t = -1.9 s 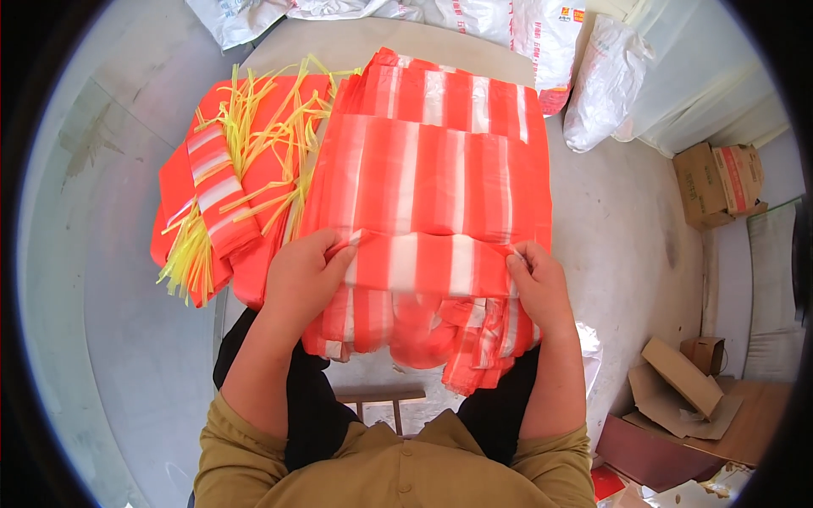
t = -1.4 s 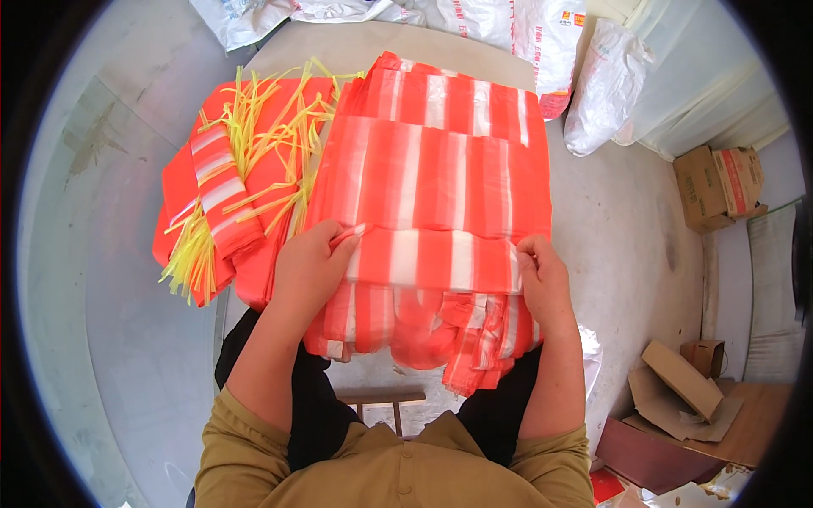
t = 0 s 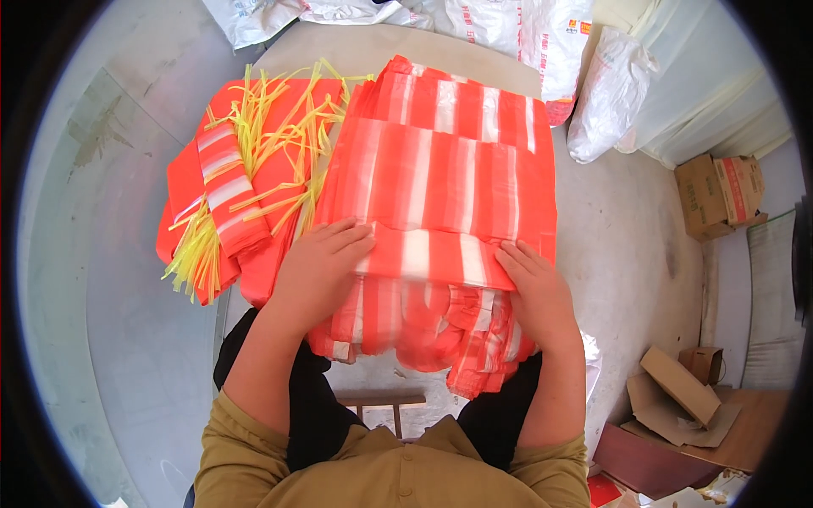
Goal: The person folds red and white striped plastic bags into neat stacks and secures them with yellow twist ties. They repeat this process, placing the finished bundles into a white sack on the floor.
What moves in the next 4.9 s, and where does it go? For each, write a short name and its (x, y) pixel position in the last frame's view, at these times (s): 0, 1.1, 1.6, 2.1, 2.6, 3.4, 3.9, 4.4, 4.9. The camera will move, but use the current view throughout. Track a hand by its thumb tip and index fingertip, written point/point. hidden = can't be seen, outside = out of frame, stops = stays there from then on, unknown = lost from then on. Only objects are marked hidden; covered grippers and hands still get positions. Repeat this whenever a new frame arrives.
folded bundle of red and white striped bags: (434, 210) (438, 241) (436, 240) (434, 242) (440, 237) (420, 233) (432, 234) (446, 230) (477, 227)
left hand: (345, 266)/(370, 241) (353, 246)/(342, 213) (376, 284)/(399, 244) (338, 263)/(352, 237) (347, 206)/(332, 173) (348, 219)/(349, 194) (417, 259)/(432, 229) (385, 241)/(405, 217) (433, 291)/(428, 245)
right hand: (520, 286)/(500, 252) (529, 251)/(546, 231) (478, 299)/(470, 255) (524, 292)/(516, 264) (536, 232)/(542, 217) (504, 257)/(511, 230) (462, 270)/(454, 237) (530, 258)/(518, 229) (562, 227)/(544, 200)

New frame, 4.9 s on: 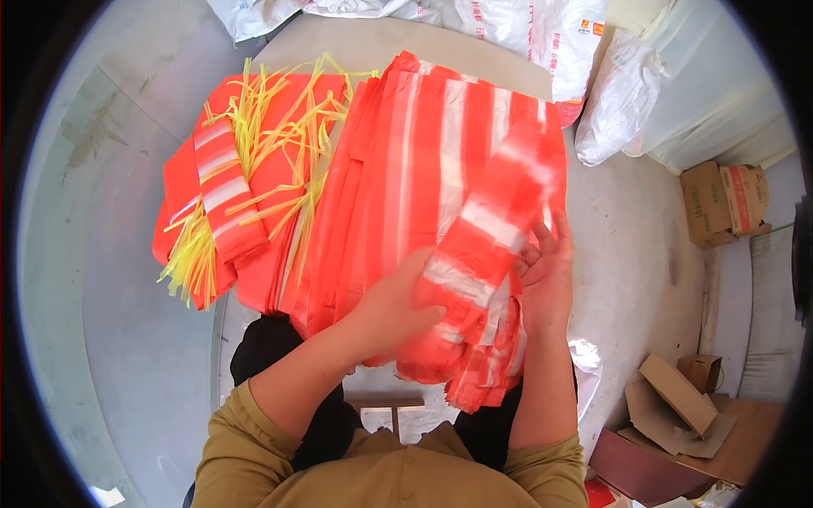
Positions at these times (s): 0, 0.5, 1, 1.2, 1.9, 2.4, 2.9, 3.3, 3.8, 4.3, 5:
folded bundle of red and white striped bags: (485, 237) (472, 247) (468, 249) (464, 250) (466, 252) (462, 247) (467, 253) (470, 250) (465, 260) (468, 263) (471, 265)
left hand: (437, 304)/(433, 255) (460, 318)/(442, 229) (467, 315)/(455, 226) (453, 309)/(458, 232) (452, 303)/(473, 257) (465, 314)/(477, 268) (472, 325)/(481, 272) (482, 349)/(496, 298) (346, 222)/(343, 208) (308, 221)/(297, 216) (300, 203)/(301, 205)
right hand: (574, 243)/(556, 211) (503, 257)/(512, 219) (521, 274)/(512, 213) (527, 266)/(509, 217) (512, 177)/(493, 165) (498, 171)/(489, 146) (491, 248)/(510, 207) (479, 247)/(522, 194) (471, 251)/(511, 193) (475, 250)/(517, 194) (475, 249)/(525, 194)

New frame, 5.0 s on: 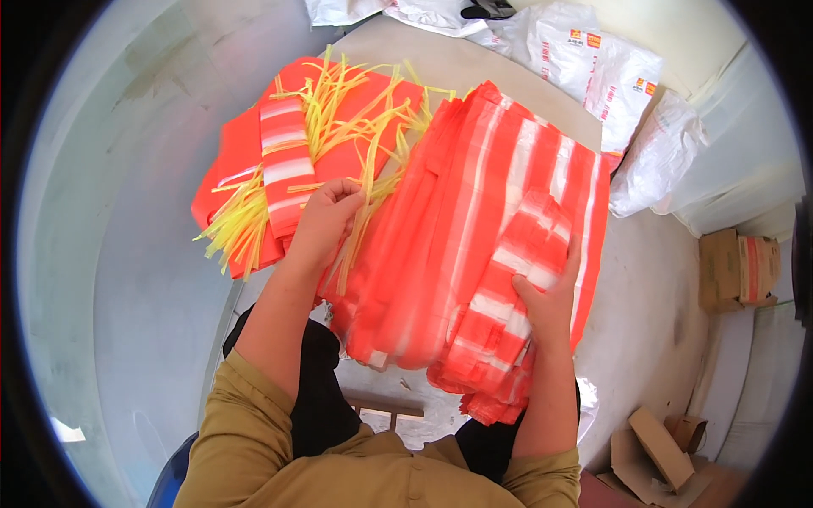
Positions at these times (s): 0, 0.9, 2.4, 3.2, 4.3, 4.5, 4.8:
yellow twist tie: (352, 229) (489, 250) (521, 270) (537, 289) (517, 275) (518, 279) (515, 288)
left hand: (365, 198)/(365, 201) (515, 288)/(518, 276) (501, 291)/(495, 236) (487, 279)/(491, 263) (513, 327)/(523, 323) (514, 321)/(526, 306) (506, 289)/(510, 280)
right hand: (520, 276)/(570, 235) (539, 277)/(584, 242) (566, 301)/(565, 298) (565, 305)/(567, 304) (510, 298)/(512, 282) (510, 299)/(511, 286) (512, 297)/(514, 290)

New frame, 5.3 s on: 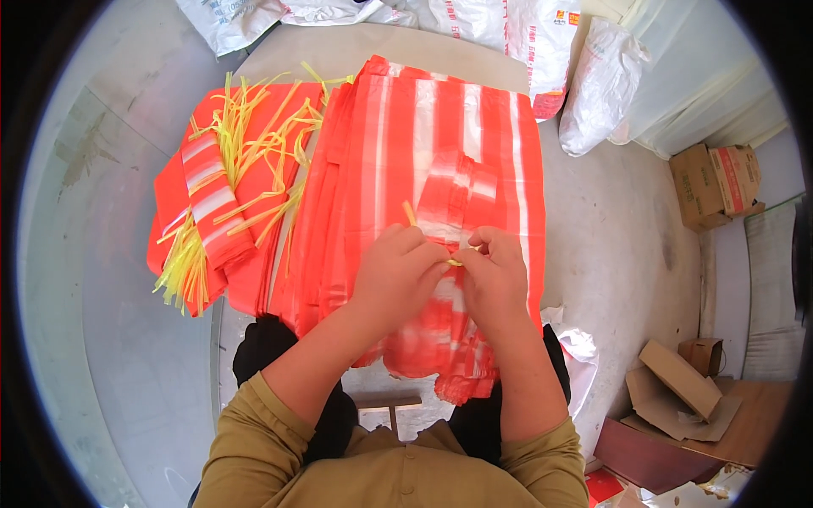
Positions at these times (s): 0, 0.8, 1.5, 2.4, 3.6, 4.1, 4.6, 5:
yellow twist tie: (453, 262) (446, 254) (441, 250) (451, 253) (451, 255) stops
left hand: (440, 266)/(438, 260) (416, 246)/(407, 242) (419, 245)/(409, 243) (437, 261)/(440, 249) (436, 263)/(437, 255) (435, 261)/(437, 254) (417, 245)/(415, 241) (427, 278)/(417, 262)
right hand: (463, 262)/(458, 251) (474, 261)/(481, 261) (451, 259)/(452, 262) (452, 257)/(450, 250) (458, 257)/(456, 242) (453, 269)/(458, 247) (471, 280)/(475, 258) (464, 274)/(481, 233)

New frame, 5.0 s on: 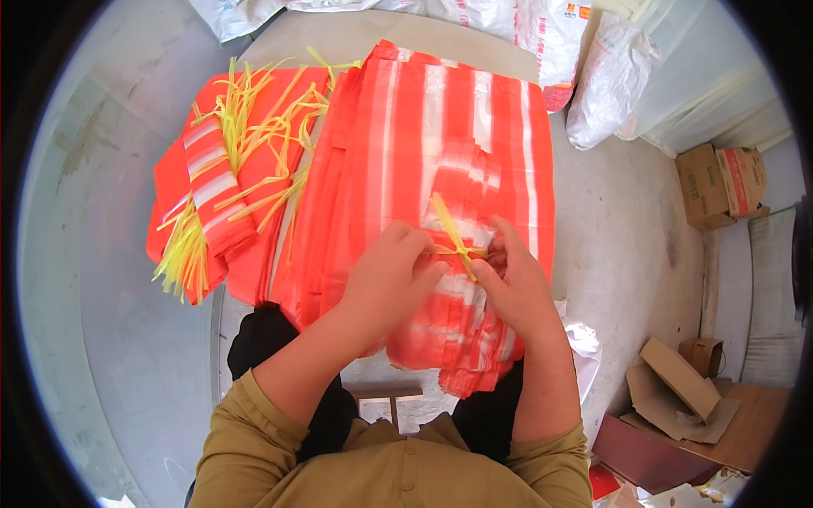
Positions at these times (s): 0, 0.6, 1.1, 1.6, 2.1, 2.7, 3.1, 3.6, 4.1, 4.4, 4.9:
folded bundle of red and white striped bags: (453, 250) (455, 264) (452, 259) (492, 243) (486, 234) (520, 234) (613, 373) (569, 387) (534, 371) (533, 364) (524, 360)
yellow twist tie: (461, 250) (457, 259) (455, 242) (497, 228) (488, 211) (520, 203) (614, 347) (564, 374) (529, 357) (523, 356) (514, 353)
left hand: (437, 266)/(426, 249) (441, 254)/(448, 240) (449, 261)/(443, 232) (458, 295)/(450, 252) (463, 286)/(450, 261) (457, 286)/(452, 260) (401, 249)/(395, 195) (389, 242)/(385, 193) unknown
right hand: (475, 263)/(492, 222) (477, 242)/(504, 198) (484, 250)/(502, 204) (497, 241)/(527, 194) (489, 272)/(526, 218) (522, 286)/(540, 235) (597, 400)/(614, 366) (542, 414)/(560, 392) (511, 381)/(527, 367) (497, 383)/(516, 368) (487, 372)/(484, 370)

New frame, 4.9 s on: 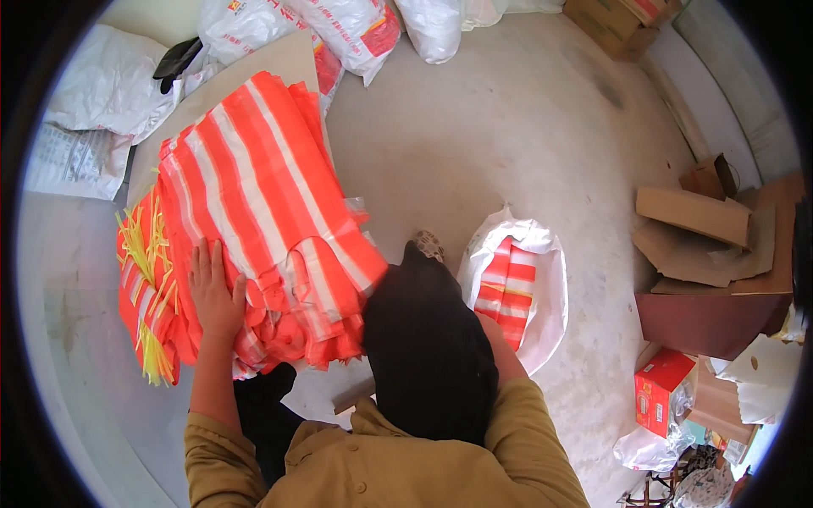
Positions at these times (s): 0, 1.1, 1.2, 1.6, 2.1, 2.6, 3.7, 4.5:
right hand: (472, 319)/(472, 317) (516, 301)/(523, 295) (516, 297)/(521, 292) (492, 223)/(495, 208) (326, 236)/(314, 221) (301, 231)/(307, 233) (270, 239)/(273, 243) (288, 302)/(269, 299)

